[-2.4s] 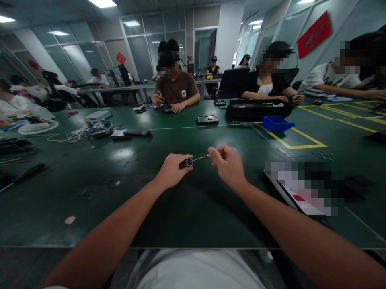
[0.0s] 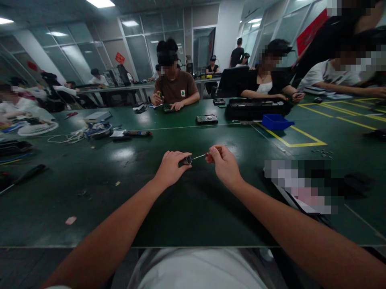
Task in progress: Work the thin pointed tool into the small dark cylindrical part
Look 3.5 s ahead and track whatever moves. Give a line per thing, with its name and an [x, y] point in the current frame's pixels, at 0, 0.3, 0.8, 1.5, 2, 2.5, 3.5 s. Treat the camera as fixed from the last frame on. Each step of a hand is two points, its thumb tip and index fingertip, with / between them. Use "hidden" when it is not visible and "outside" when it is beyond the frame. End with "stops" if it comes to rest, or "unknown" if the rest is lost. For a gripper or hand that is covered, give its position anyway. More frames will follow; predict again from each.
small dark cylindrical part with silver ring: [186, 161] [187, 161] [186, 162] [186, 162] [185, 160] [186, 162] [211, 173]
thin screwdriver with red handle: [206, 155] [207, 154] [208, 155] [207, 154] [206, 153] [207, 154] [213, 147]
left hand: [189, 166]/[192, 155] [191, 167]/[191, 156] [191, 167]/[191, 156] [191, 168]/[191, 157] [189, 166]/[190, 156] [190, 168]/[192, 156] [212, 175]/[211, 170]
right hand: [211, 147]/[209, 151] [214, 146]/[212, 150] [214, 147]/[212, 150] [213, 148]/[211, 151] [214, 147]/[211, 149] [212, 149]/[210, 151] [223, 143]/[220, 143]

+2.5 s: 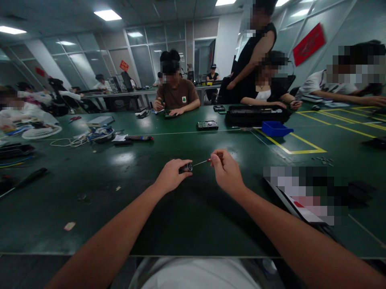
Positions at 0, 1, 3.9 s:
small dark cylindrical part with silver ring: [187, 168] [212, 179] hidden
thin screwdriver with red handle: [207, 161] [214, 153] [210, 159]
left hand: [191, 174]/[193, 162] [213, 181]/[212, 176] unknown
right hand: [213, 155]/[211, 157] [223, 150]/[221, 150] [216, 153]/[213, 155]

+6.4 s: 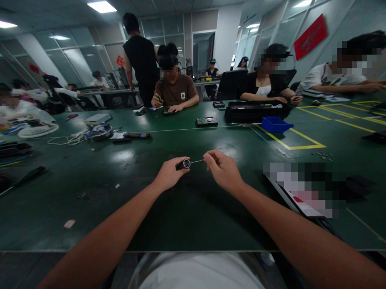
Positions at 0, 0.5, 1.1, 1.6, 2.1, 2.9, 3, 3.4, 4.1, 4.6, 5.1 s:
small dark cylindrical part with silver ring: [184, 165] [185, 166] [185, 163] [185, 163] [185, 164] [184, 164] [185, 163] [185, 165] [180, 158] [180, 158] [184, 162]
left hand: [188, 170]/[190, 158] [189, 171]/[192, 160] [189, 167]/[192, 156] [189, 168]/[191, 158] [188, 168]/[191, 158] [189, 168]/[191, 158] [189, 169]/[190, 158] [189, 170]/[191, 159] [184, 162]/[184, 151] [186, 158]/[184, 158] [188, 164]/[187, 163]
right hand: [206, 156]/[203, 160] [208, 154]/[203, 154] [215, 146]/[214, 152] [208, 151]/[207, 155] stops

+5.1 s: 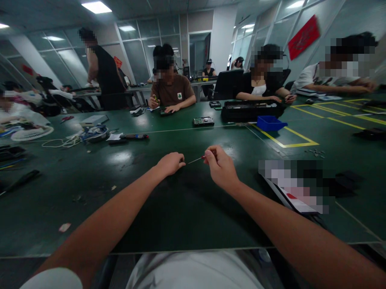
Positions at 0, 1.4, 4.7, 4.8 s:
small dark cylindrical part with silver ring: [182, 162] hidden [72, 158] [95, 152]
right hand: [207, 151]/[205, 154] [206, 152]/[204, 155] [202, 157]/[200, 157] [202, 157]/[200, 157]

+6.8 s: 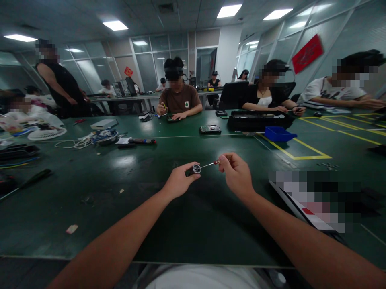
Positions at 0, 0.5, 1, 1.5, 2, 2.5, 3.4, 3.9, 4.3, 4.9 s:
right hand: [220, 155]/[218, 161] [217, 158]/[213, 165] [217, 159]/[213, 161] [222, 152]/[220, 159] [221, 155]/[218, 158] [216, 162]/[213, 163] [217, 158]/[217, 158] [224, 153]/[221, 157] [219, 157]/[216, 160] [217, 158]/[215, 160]

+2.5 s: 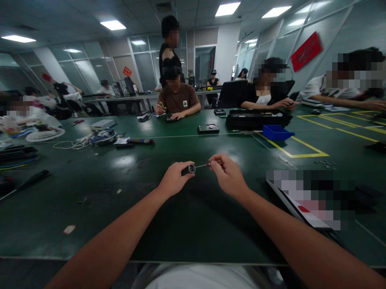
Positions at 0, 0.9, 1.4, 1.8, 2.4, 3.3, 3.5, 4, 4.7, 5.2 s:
right hand: [212, 161]/[209, 163] [214, 157]/[213, 157] [220, 153]/[217, 156] [215, 156]/[213, 159] [213, 157]/[211, 160] [217, 157]/[214, 159] [213, 158]/[211, 161] [215, 156]/[212, 160] [211, 160]/[210, 161] [217, 156]/[215, 158]

